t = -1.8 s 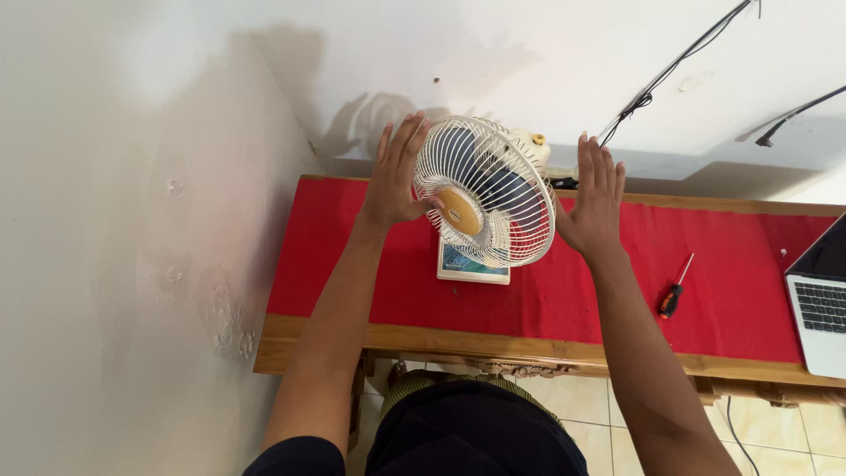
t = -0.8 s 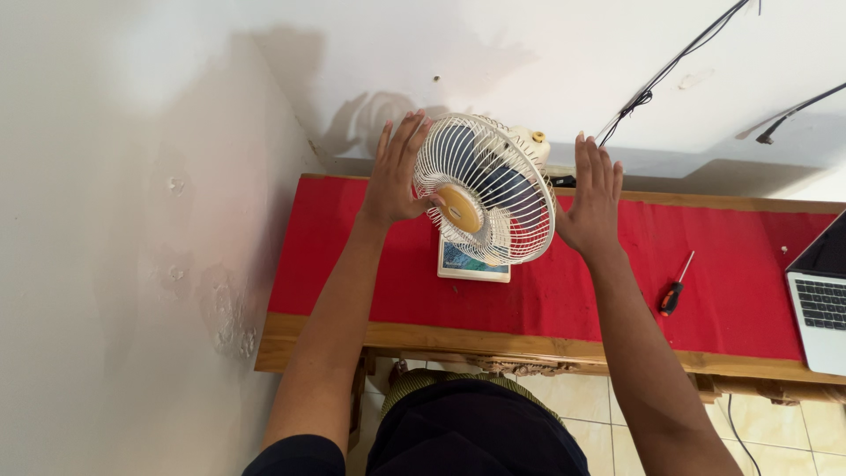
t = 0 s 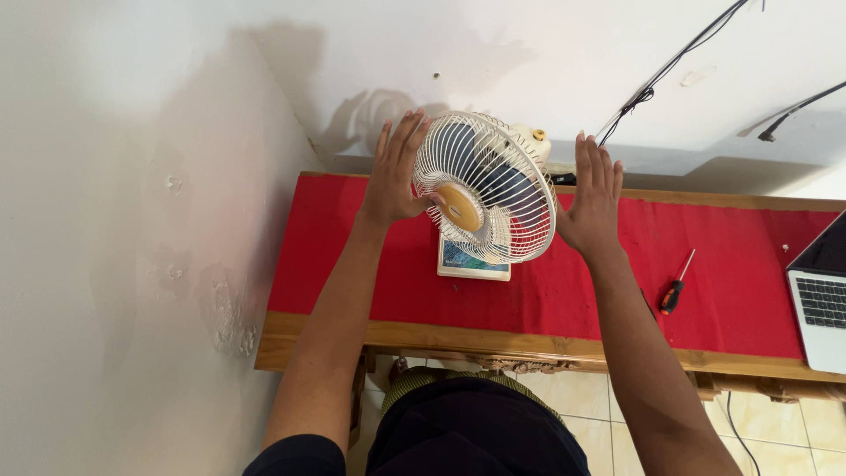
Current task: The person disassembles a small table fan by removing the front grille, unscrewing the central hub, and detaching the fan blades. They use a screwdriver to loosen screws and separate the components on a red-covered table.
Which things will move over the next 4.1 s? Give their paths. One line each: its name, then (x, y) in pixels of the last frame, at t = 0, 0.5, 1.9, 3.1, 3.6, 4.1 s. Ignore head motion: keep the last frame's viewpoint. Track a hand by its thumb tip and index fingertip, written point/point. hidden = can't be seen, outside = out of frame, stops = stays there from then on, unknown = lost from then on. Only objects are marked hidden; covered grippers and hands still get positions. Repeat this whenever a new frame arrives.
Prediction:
cream table fan with blue blades: (500, 188) (500, 188) (504, 183) (475, 198) (462, 194) (469, 190)
white wire front grille with yellow cap: (461, 205) (461, 205) (462, 203) (427, 207) (408, 208) (415, 193)
long screwdriver with black and orange handle: (648, 303) (648, 303) (559, 205) hidden hidden (507, 264)
left hand: (448, 201)/(428, 121) (447, 199)/(425, 121) (429, 121)/(432, 121) (458, 237)/(417, 172) (461, 224)/(389, 184) (453, 193)/(402, 155)
right hand: (535, 192)/(584, 137) (534, 194)/(583, 140) (520, 244)/(552, 194) (453, 277)/(485, 246) (442, 273)/(473, 239) (495, 267)/(496, 255)

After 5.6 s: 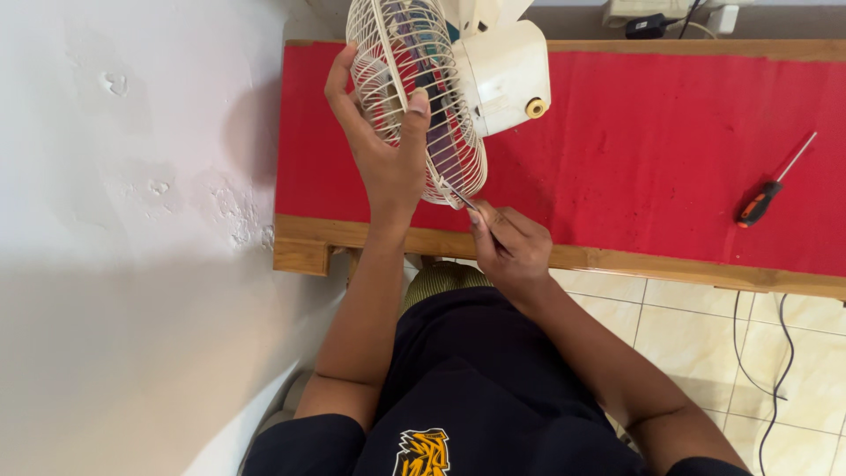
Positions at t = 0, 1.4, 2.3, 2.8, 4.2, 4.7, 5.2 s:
cream table fan with blue blades: (471, 87) (488, 92) (487, 91) (478, 88) (545, 42) (568, 53) (561, 58)
white wire front grille with yellow cap: (381, 98) (402, 98) (402, 99) (393, 100) (443, 59) (483, 49) (462, 39)
long screwdriver with black and orange handle: (476, 212) (467, 221) (475, 211) (489, 215) (657, 44) (665, 55) (663, 52)
left hand: (417, 96)/(350, 49) (451, 109)/(379, 59) (450, 106)/(377, 61) (441, 108)/(367, 60) outside outside (519, 138)/(435, 36)
right hand: (472, 211)/(472, 200) (474, 225)/(466, 256) (475, 210)/(477, 235) (485, 216)/(497, 235) (578, 69)/(632, 48) (623, 43)/(635, 41) (626, 10)/(650, 44)

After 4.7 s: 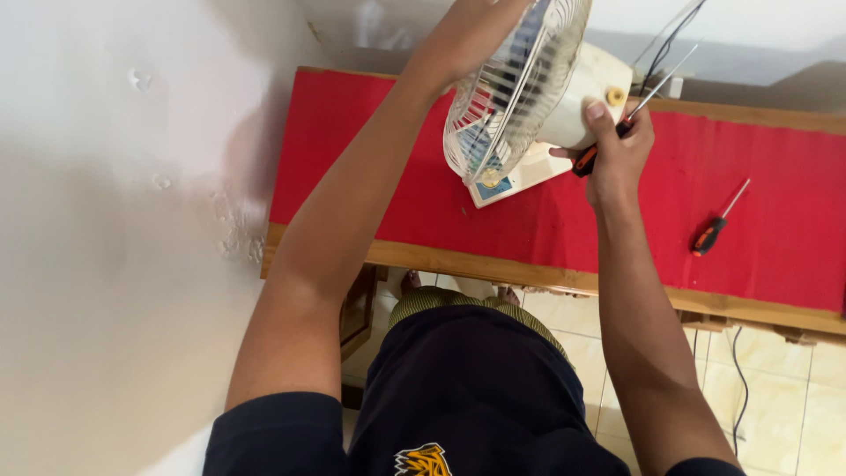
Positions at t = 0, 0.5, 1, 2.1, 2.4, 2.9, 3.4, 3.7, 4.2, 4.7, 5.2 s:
cream table fan with blue blades: (553, 106) (548, 108) (533, 141) (526, 170) stops
white wire front grille with yellow cap: (481, 95) (468, 83) (437, 118) (441, 143) (444, 142) (447, 135) stops
long screwdriver with black and orange handle: (631, 115) (629, 112) (605, 93) (500, 235) (494, 233) (493, 230) (503, 228) (504, 210) (502, 197) stops
left hand: outside/(533, 2) (512, 169)/(443, 79) (426, 137)/(441, 126) (437, 148)/(457, 151) (438, 148)/(462, 151) (443, 141)/(465, 150) stops
right hand: (598, 102)/(606, 102) (601, 76)/(619, 105) (538, 99)/(587, 110) (500, 237)/(506, 238) (495, 237)/(502, 251) (495, 235)/(499, 241) (499, 231)/(512, 234) (509, 211)/(538, 220) (506, 199)/(540, 202) (511, 195)/(542, 193) (513, 199)/(545, 200)

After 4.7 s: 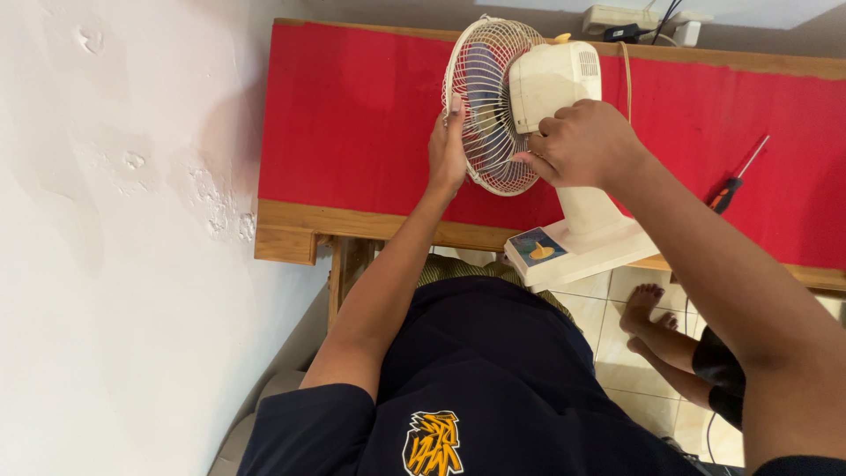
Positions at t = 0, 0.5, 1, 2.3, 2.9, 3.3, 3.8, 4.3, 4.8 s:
cream table fan with blue blades: (542, 122) (541, 124) (540, 124) (541, 122) (542, 122) (548, 135) stops
long screwdriver with black and orange handle: (512, 159) (519, 162) (515, 157) (512, 160) (515, 160) (522, 182) (512, 196) (501, 199) (503, 197)
right hand: (522, 157)/(556, 154) (526, 162)/(560, 161) (525, 159)/(562, 158) (520, 159)/(553, 160) (521, 159)/(553, 157) (525, 186)/(556, 204) (512, 197)/(537, 224) (502, 198)/(525, 234) (507, 203)/(512, 213)

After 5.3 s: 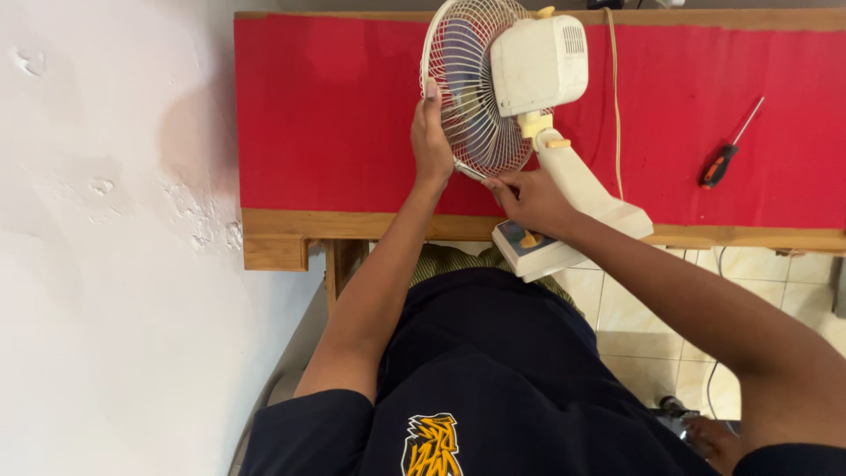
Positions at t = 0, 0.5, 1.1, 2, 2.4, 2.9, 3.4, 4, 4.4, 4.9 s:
cream table fan with blue blades: (531, 116) (531, 111) (533, 109) (535, 105) (541, 104) (541, 103) (543, 105) (546, 119) (562, 109) (578, 89)
white wire front grille with yellow cap: (435, 82) (431, 81) (431, 79) (436, 81) (440, 74) (440, 74) (440, 75) (442, 91) (448, 78) (479, 59)
long screwdriver with black and orange handle: (486, 181) (496, 171) (488, 178) (500, 171) (490, 165) (490, 170) (492, 164) (643, 31) (668, 11) (680, 120)
left hand: (428, 86)/(453, 97) (421, 91)/(450, 91) (421, 91)/(450, 88) (421, 89)/(448, 81) (438, 83)/(452, 89) (440, 87)/(456, 98) (441, 88)/(454, 98) (443, 105)/(457, 108) (457, 116)/(457, 96) (479, 179)/(457, 93)
right hand: (487, 183)/(497, 200) (496, 176)/(521, 175) (485, 182)/(493, 195) (513, 183)/(511, 164) (471, 171)/(488, 161) (474, 173)/(488, 157) (475, 167)/(487, 160) (559, 108)/(650, 36) (559, 93)/(635, 46) (585, 153)/(666, 87)

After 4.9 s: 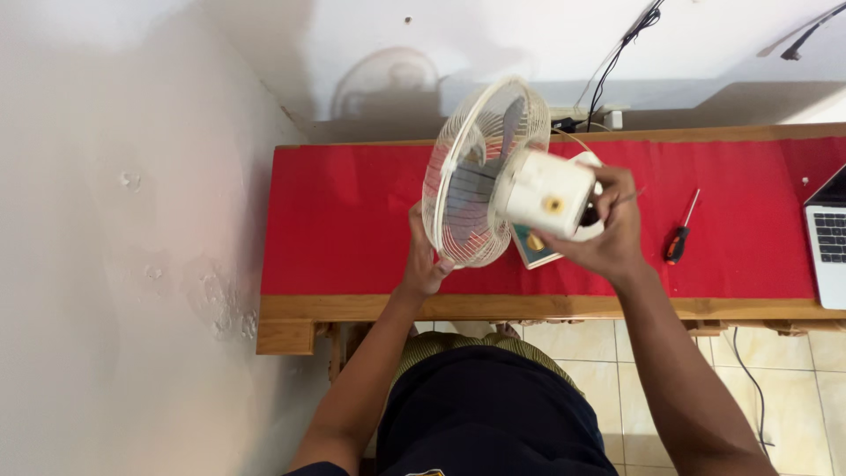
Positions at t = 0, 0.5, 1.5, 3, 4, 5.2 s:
cream table fan with blue blades: (522, 188) (520, 208) (520, 189) (537, 199) (543, 194) (542, 183)
white wire front grille with yellow cap: (444, 172) (450, 169) (452, 146) (427, 163) (387, 188) (381, 193)
long screwdriver with black and orange handle: (605, 205) (561, 242) (605, 232) (636, 208) (631, 196) (595, 151)
left hand: (452, 260)/(433, 196) (460, 195)/(430, 144) (456, 215)/(454, 114) (400, 147)/(390, 127) (323, 213)/(334, 198) (469, 247)/(439, 236)
right hand: (540, 235)/(587, 182) (509, 264)/(551, 255) (518, 242)/(585, 213) (558, 243)/(616, 213) (555, 236)/(611, 207) (542, 232)/(582, 164)

